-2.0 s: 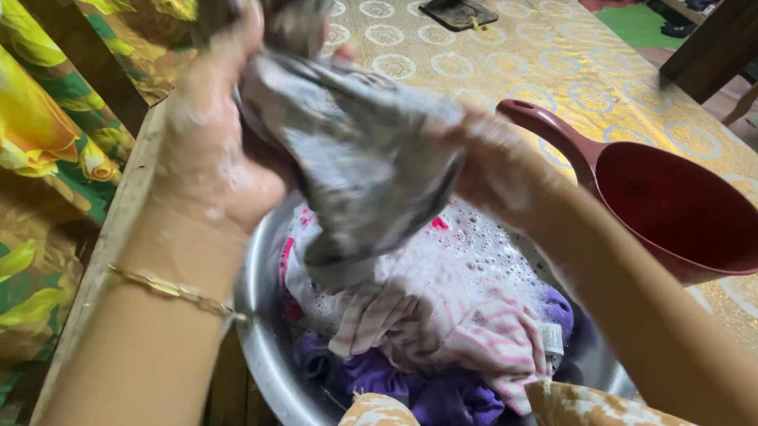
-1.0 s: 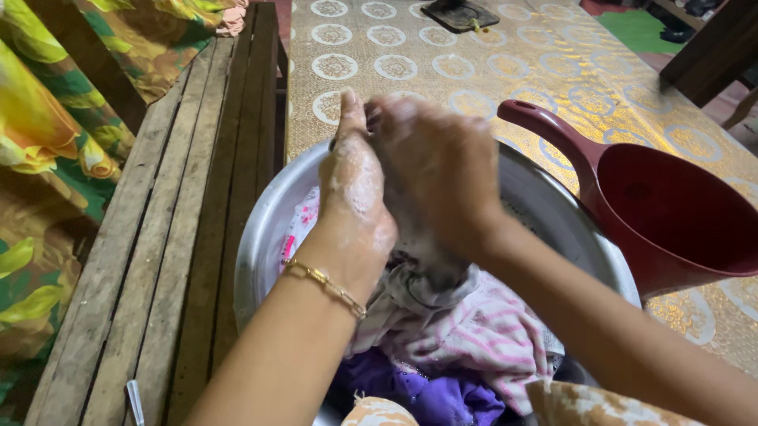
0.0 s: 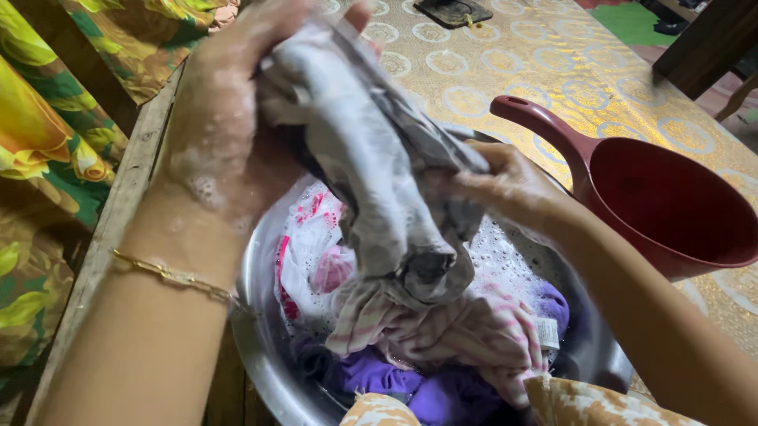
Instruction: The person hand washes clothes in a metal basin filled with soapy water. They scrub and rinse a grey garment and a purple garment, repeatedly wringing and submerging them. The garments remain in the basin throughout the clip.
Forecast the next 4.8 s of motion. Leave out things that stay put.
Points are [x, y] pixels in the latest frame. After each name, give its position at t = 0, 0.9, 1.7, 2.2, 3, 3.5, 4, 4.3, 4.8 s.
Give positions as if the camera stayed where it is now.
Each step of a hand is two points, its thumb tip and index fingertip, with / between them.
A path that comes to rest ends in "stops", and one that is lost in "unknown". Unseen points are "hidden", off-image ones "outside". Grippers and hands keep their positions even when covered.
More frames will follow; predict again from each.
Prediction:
grey garment: [379, 166] [337, 166] [411, 187] [411, 216] [419, 223] [420, 211] [403, 201] [370, 173] [342, 173]
left hand: outside/[337, 19] [405, 120]/[427, 130] [318, 101]/[347, 124] [326, 119]/[388, 116] [435, 181]/[364, 128] [449, 176]/[393, 129] [435, 75]/[416, 61] [251, 42]/[297, 54] [318, 100]/[374, 110]
right hand: [447, 187]/[435, 171] [361, 137]/[376, 124] [433, 95]/[438, 66] [350, 95]/[385, 119] [420, 54]/[394, 95] [436, 30]/[399, 67] [392, 150]/[376, 125] [419, 189]/[400, 157] [308, 196]/[352, 163]

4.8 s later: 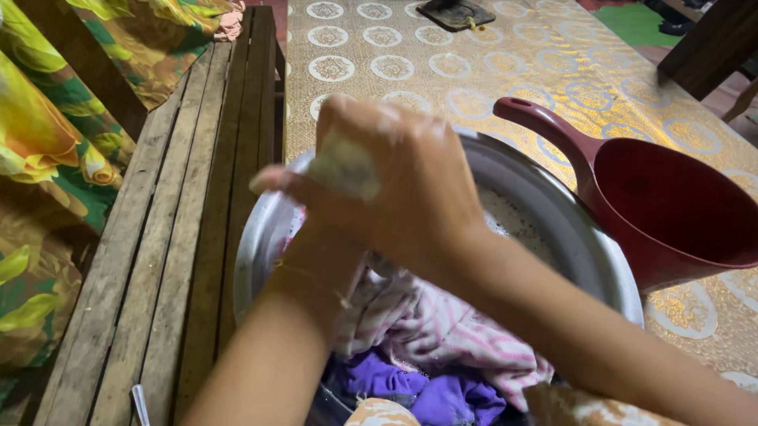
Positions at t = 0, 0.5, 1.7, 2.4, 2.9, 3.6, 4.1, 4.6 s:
grey garment: [349, 172] [399, 244] [418, 178] [424, 182] [418, 224] [418, 247] [413, 231] [364, 272]
left hand: [327, 100]/[382, 109] [375, 101]/[356, 108] [459, 125]/[455, 113] [353, 111]/[369, 125] [366, 132]/[386, 150] [380, 168]/[413, 175] [360, 169]/[409, 173] [347, 204]/[393, 204]
right hand: [317, 194]/[360, 161] [391, 151]/[396, 139] [465, 144]/[434, 87] [436, 91]/[422, 81] [410, 128]/[420, 134] [393, 161]/[399, 157] [429, 159]/[436, 172] [320, 244]/[352, 239]

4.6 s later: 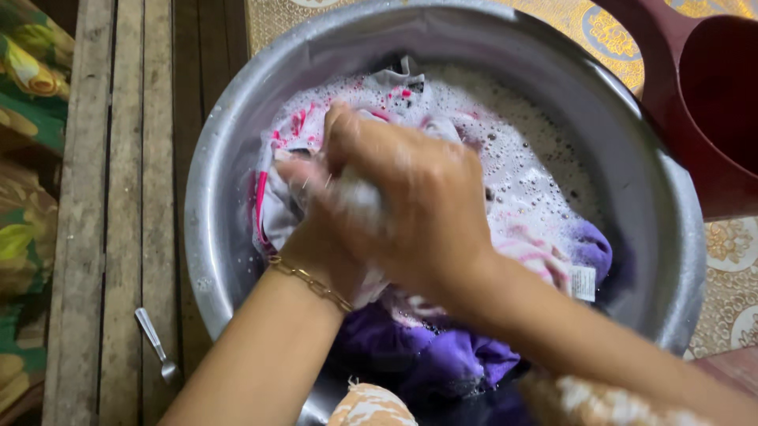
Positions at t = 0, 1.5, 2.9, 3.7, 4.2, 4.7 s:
grey garment: [358, 201] [384, 199] [408, 197] [412, 159] [413, 156] [407, 158]
left hand: [333, 110]/[394, 108] [322, 113]/[374, 114] [348, 123]/[386, 137] [356, 95]/[397, 113] [326, 86]/[354, 101] [335, 98]/[383, 114]
right hand: [293, 171]/[336, 162] [337, 192]/[355, 189] [391, 151]/[410, 148] [412, 90]/[433, 93] [417, 89]/[420, 95] [351, 121]/[368, 123]

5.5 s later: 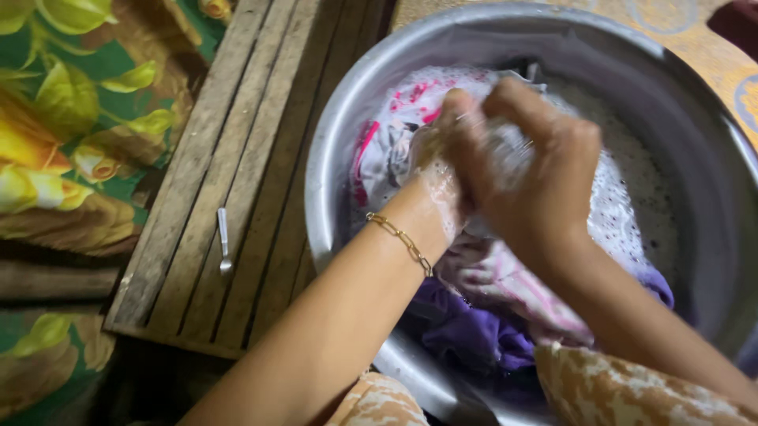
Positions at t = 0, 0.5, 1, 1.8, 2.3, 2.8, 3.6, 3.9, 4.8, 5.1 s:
grey garment: [497, 160] [371, 137] [367, 141] [403, 159] [410, 122] [368, 95] [598, 103] [562, 150] [569, 114] [503, 80]
left hand: [473, 83]/[495, 103] [306, 75]/[358, 105] [311, 77]/[355, 88] [354, 77]/[393, 88] outside/[312, 13] [317, 15]/[420, 20] [515, 3]/outside [538, 148]/[522, 112] [492, 28]/[509, 44] outside/[559, 5]
right hand: [458, 108]/[471, 109] [300, 111]/[310, 106] [288, 84]/[316, 94] [345, 107]/[354, 95] [488, 142]/[505, 86] [291, 109]/[323, 64] [665, 35]/[652, 5] [606, 167]/[613, 115] [658, 58]/[655, 40] [476, 50]/[500, 26]

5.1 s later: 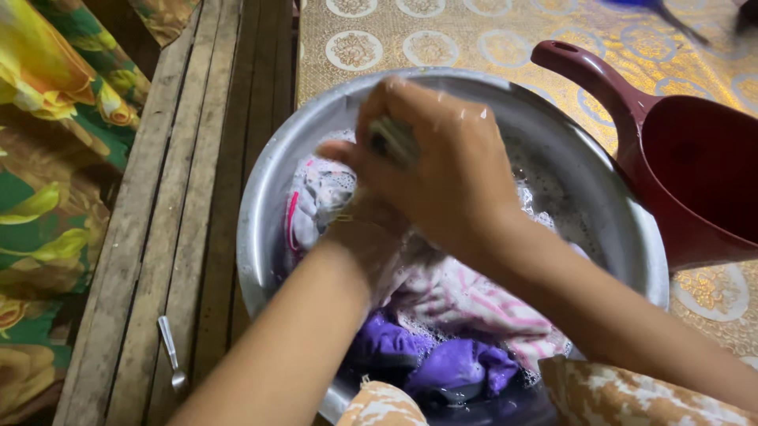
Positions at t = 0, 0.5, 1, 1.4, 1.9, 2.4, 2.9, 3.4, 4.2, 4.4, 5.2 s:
grey garment: [393, 148] [439, 203] [504, 150] [470, 130] [466, 200] [479, 174] [507, 147] [439, 123] [466, 178] [475, 156] [475, 110]
left hand: [376, 75]/[421, 78] [391, 100]/[432, 131] [500, 175]/[466, 136] [386, 33]/[439, 58] [421, 84]/[461, 98] [426, 78]/[459, 119] [555, 74]/[530, 69] [334, 51]/[361, 44] [400, 57]/[448, 60] [444, 4]/[498, 29] [408, 51]/[443, 58]
right hand: [360, 136]/[374, 113] [413, 89]/[424, 99] [543, 101]/[513, 50] [543, 118]/[500, 117] [439, 80]/[453, 79] [471, 73]/[486, 100] [590, 9]/[513, 4] [533, 82]/[490, 74] [440, 70]/[453, 78] [476, 51]/[476, 78] [545, 7]/[515, 8]

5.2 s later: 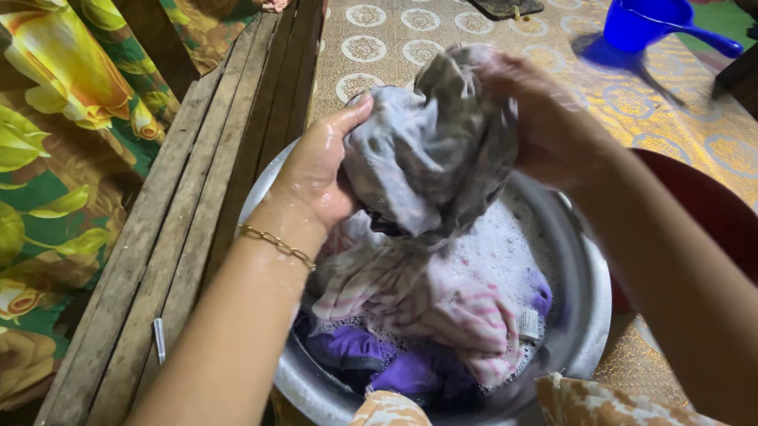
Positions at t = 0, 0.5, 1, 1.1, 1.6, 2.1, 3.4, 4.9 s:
grey garment: [429, 148] [394, 215] [438, 193] [450, 186] [428, 145] [425, 153] [427, 159] [432, 174]
left hand: [372, 96]/[403, 104] [366, 77]/[412, 82] [407, 98]/[435, 120] [443, 90]/[457, 121] [479, 68]/[480, 59] [347, 71]/[357, 84] [433, 121]/[449, 104] [469, 170]/[425, 127]
right hand: [481, 72]/[464, 70] [325, 100]/[364, 107] [424, 88]/[440, 123] [446, 82]/[441, 110] [450, 151]/[432, 116] [480, 83]/[471, 68] [482, 173]/[470, 153] [463, 62]/[436, 97]

